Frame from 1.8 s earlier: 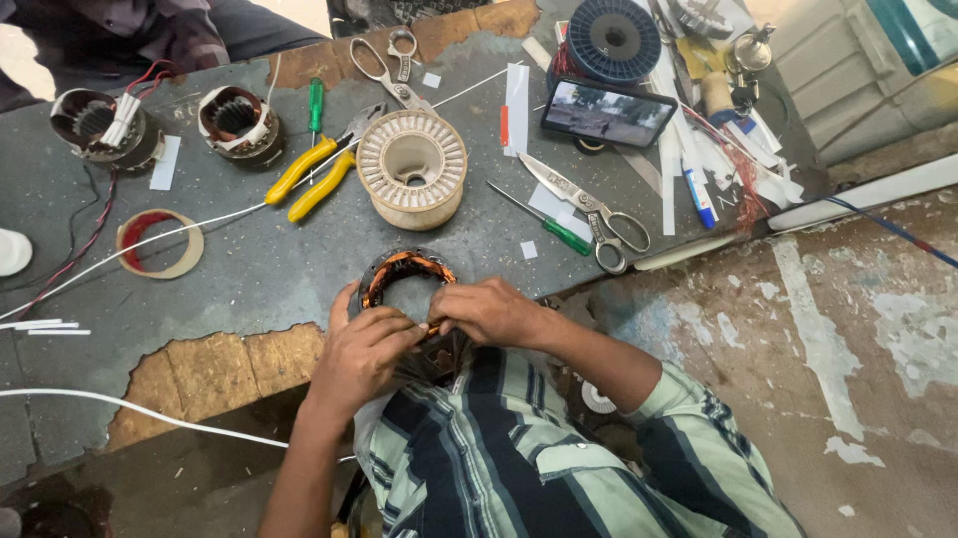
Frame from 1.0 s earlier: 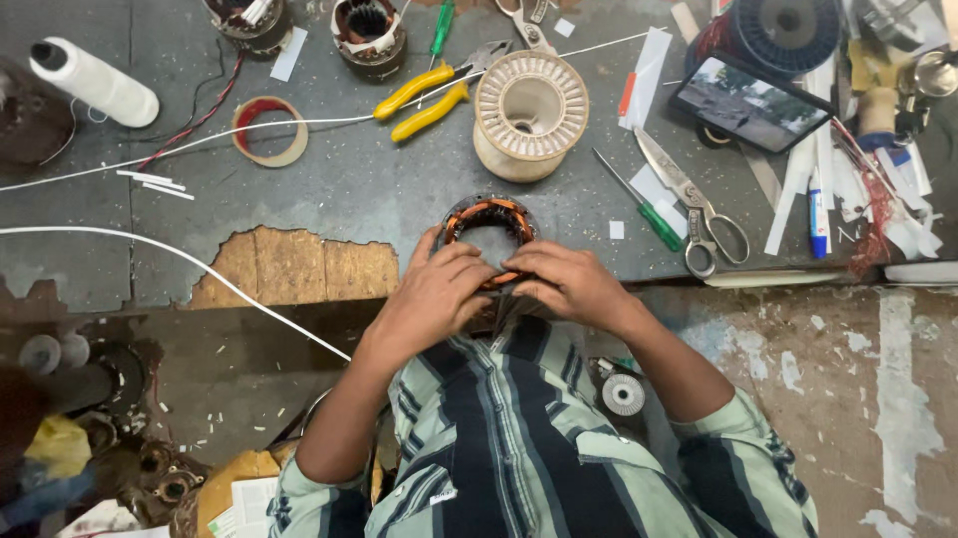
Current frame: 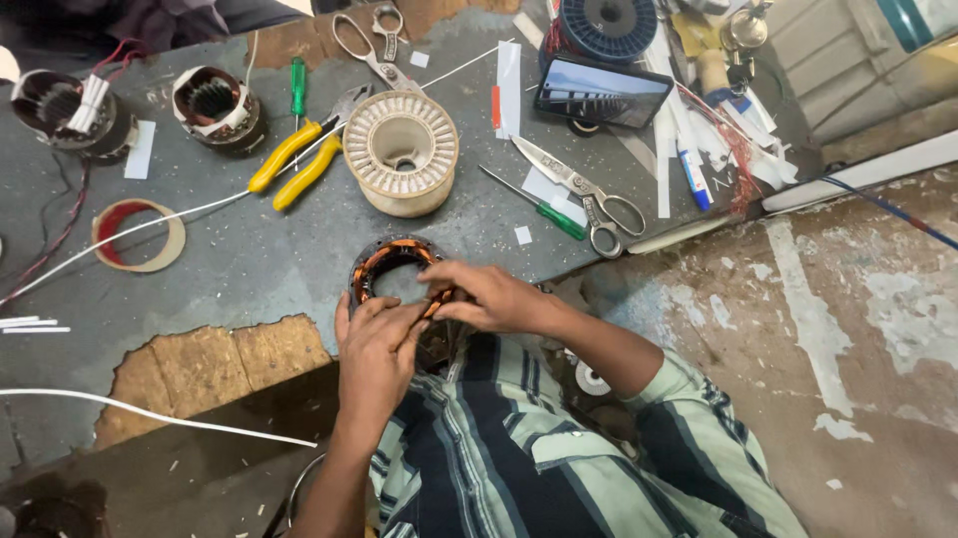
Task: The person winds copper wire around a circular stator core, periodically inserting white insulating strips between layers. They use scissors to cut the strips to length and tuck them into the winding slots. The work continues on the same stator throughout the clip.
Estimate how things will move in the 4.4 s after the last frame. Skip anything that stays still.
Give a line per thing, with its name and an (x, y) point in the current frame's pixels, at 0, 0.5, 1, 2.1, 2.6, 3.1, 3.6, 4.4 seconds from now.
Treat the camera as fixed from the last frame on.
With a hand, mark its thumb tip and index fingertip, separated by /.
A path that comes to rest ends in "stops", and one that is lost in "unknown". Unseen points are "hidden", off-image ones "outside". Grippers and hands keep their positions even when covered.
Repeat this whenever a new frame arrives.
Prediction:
left hand: (426, 324)/(422, 305) (426, 321)/(418, 308) (422, 315)/(414, 312) (406, 332)/(413, 320) (421, 325)/(414, 314) (439, 336)/(419, 294) (432, 344)/(419, 299) (426, 341)/(421, 317)
right hand: (442, 317)/(427, 279) (437, 318)/(428, 298) (446, 315)/(444, 307) (446, 321)/(433, 308) (446, 311)/(436, 296) (449, 309)/(430, 284) (449, 326)/(428, 294) (444, 330)/(433, 312)

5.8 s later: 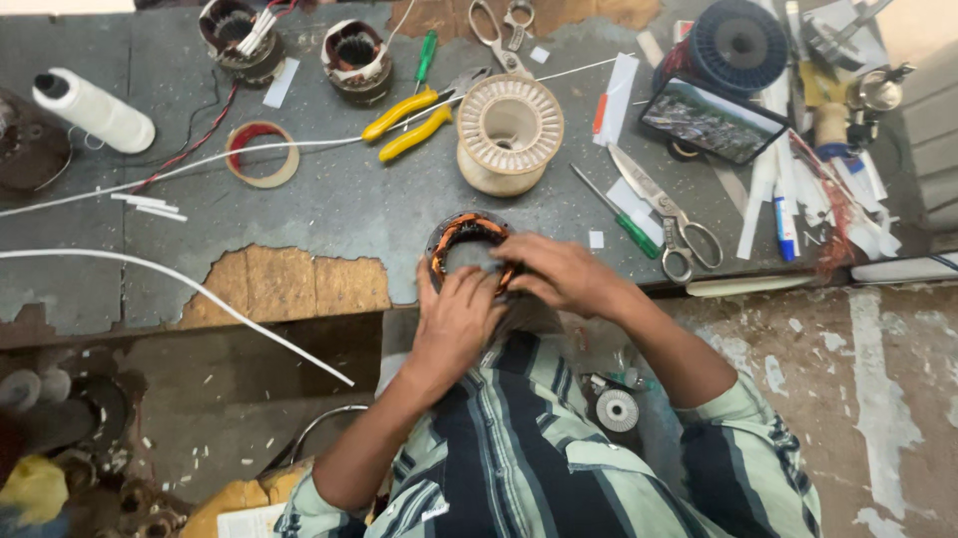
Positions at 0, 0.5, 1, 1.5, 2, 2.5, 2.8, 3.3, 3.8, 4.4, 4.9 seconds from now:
stator ring with orange copper windings: (472, 256) (503, 253) (503, 248) (493, 257) (501, 250) (500, 250) (501, 248) (504, 250) (492, 252) (483, 255) (502, 254)
left hand: (502, 306)/(491, 271) (512, 292)/(505, 283) (520, 292)/(509, 291) (487, 301)/(501, 287) (498, 302)/(510, 285) (516, 294)/(505, 280) (514, 288)/(510, 282) (491, 266)/(507, 242) (491, 270)/(489, 251) (471, 283)/(475, 263) (497, 221)/(513, 203)
right hand: (514, 287)/(501, 256) (526, 298)/(538, 289) (528, 306)/(515, 280) (531, 297)/(508, 285) (529, 300)/(524, 282) (528, 293)/(521, 277) (528, 287)/(527, 274) (548, 271)/(544, 243) (535, 293)/(535, 270) (526, 285)/(528, 257) (522, 236)/(526, 214)

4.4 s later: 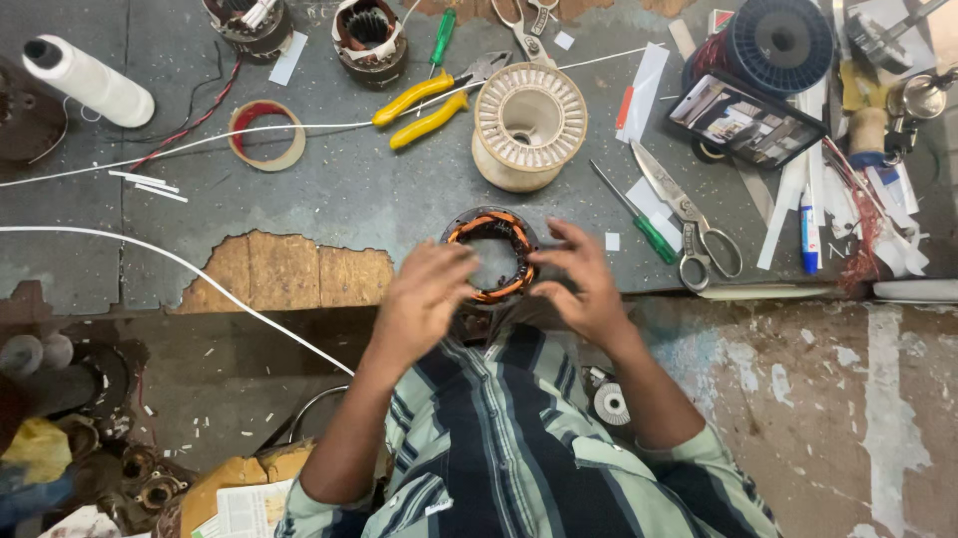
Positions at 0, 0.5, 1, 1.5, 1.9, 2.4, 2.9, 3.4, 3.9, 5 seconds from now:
stator ring with orange copper windings: (489, 256) (509, 255) (505, 261) (506, 261) (506, 262) (505, 265) (489, 256) (491, 255) (495, 258) (489, 251)
left hand: (476, 285)/(481, 265) (505, 220)/(523, 203) (499, 218)/(520, 205) (506, 222)/(519, 210) (508, 220)/(518, 204) (474, 238)/(471, 215) (425, 228)/(421, 195) (446, 227)/(448, 198) (473, 234)/(483, 208) (452, 256)/(435, 214)
right hand: (533, 288)/(535, 259) (531, 237)/(536, 215) (532, 237)/(535, 214) (534, 237)/(536, 218) (530, 237)/(532, 219) (490, 237)/(483, 214) (487, 224)/(475, 205) (498, 214)/(490, 177) (504, 227)/(497, 203) (535, 275)/(547, 235)

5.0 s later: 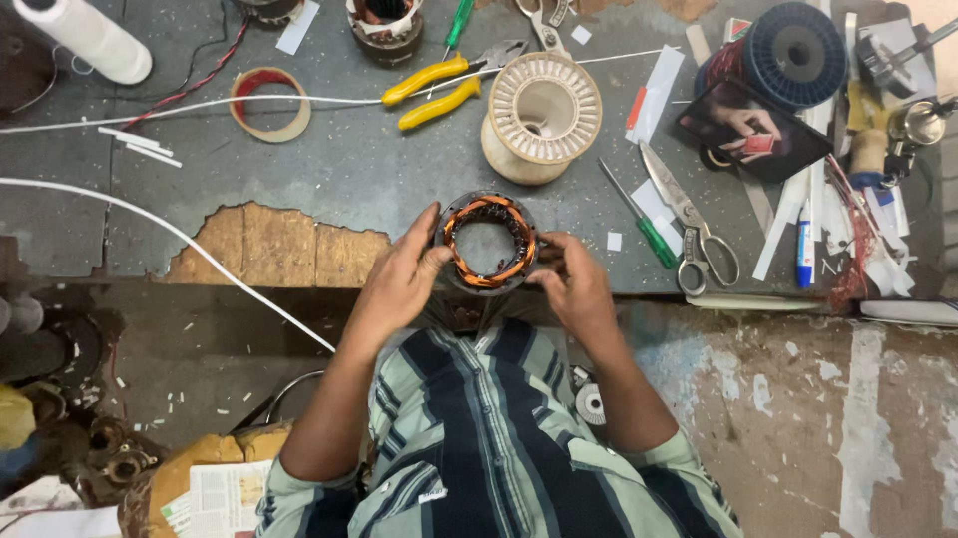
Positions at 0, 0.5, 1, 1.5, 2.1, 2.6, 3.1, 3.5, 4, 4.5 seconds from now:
left hand: (451, 246)/(435, 202) (470, 279)/(472, 265) (453, 270)/(460, 253) (457, 281)/(468, 273) (444, 259)/(465, 252) (435, 266)/(470, 255) (434, 272)/(472, 258) (446, 292)/(468, 267) (461, 280)/(465, 268) (465, 273)/(467, 263)
right hand: (532, 270)/(546, 231) (485, 286)/(489, 271) (482, 282)/(484, 270) (496, 287)/(492, 277) (499, 285)/(485, 268) (510, 285)/(485, 269) (511, 291)/(486, 269) (506, 292)/(483, 271) (504, 287)/(481, 268) (496, 290)/(489, 273)

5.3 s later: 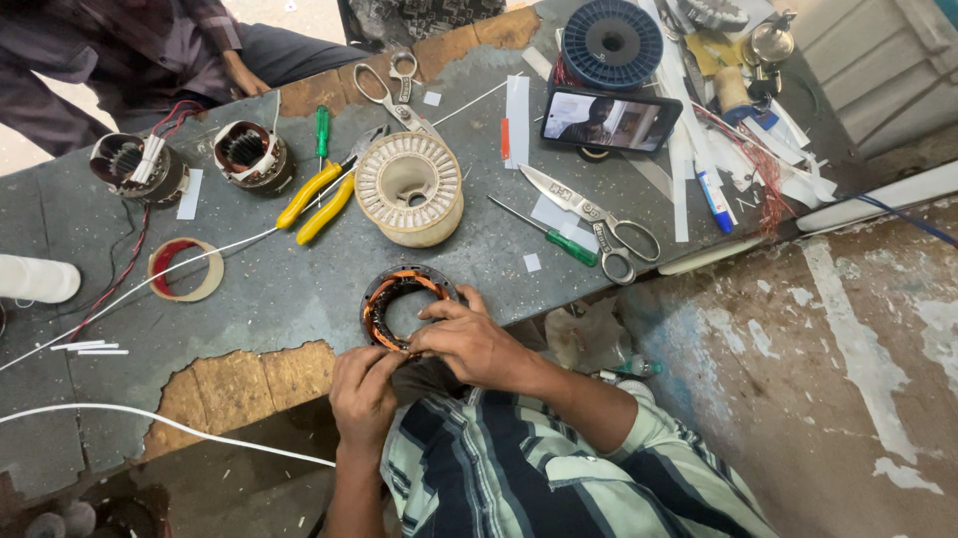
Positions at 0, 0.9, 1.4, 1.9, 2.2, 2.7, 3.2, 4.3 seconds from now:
stator ring with orange copper windings: (407, 309) (398, 315) (410, 314) (411, 318) (413, 316) (419, 315) (428, 314) (431, 308)
left hand: (386, 365)/(396, 352) (431, 362)/(412, 330) (421, 349)/(415, 342) (414, 356)/(418, 353) (399, 371)/(416, 346) (400, 365)/(417, 342) (436, 307)/(433, 254) (436, 304)/(427, 254)
right hand: (433, 350)/(417, 347) (447, 334)/(434, 318) (435, 346)/(434, 334) (436, 353)/(438, 340) (440, 357)/(428, 347) (457, 356)/(448, 336) (485, 315)/(489, 292) (486, 311)/(487, 297)

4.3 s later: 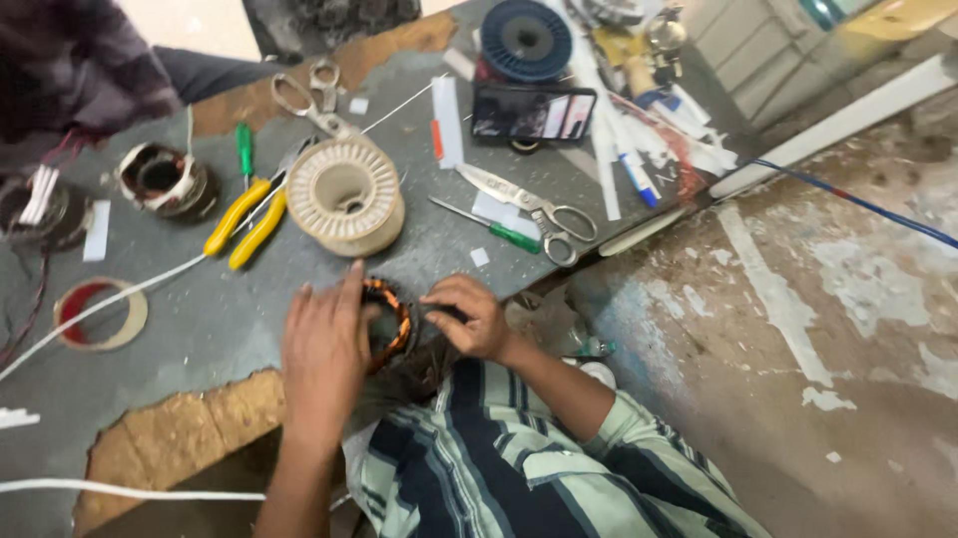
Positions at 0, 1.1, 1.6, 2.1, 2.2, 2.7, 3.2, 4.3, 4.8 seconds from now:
stator ring with orange copper windings: (374, 321) (330, 321) stops
long white insulating strip: (603, 161) (607, 172) (417, 313) (449, 299) (448, 299) (445, 299) (435, 278) (412, 204) (408, 205)
large steel tailor's scissors: (527, 202) (527, 202) (527, 202) (527, 202) (527, 202) (527, 202) (525, 204) (495, 336) (495, 331)
left hand: (377, 315)/(360, 266) (450, 397)/(446, 379) (446, 366)/(458, 351) (445, 362)/(476, 358) (435, 364)/(478, 357) (426, 367)/(478, 361) (478, 386)/(484, 379) (456, 286)/(452, 269) (454, 290)/(452, 275)
right hand: (431, 316)/(430, 301) (627, 257)/(632, 255) (449, 427)/(446, 400) (500, 329)/(501, 326) (508, 317)/(507, 314) (547, 260)/(542, 243) (549, 252)/(554, 223) (497, 389)/(492, 372) (493, 385)/(498, 371)

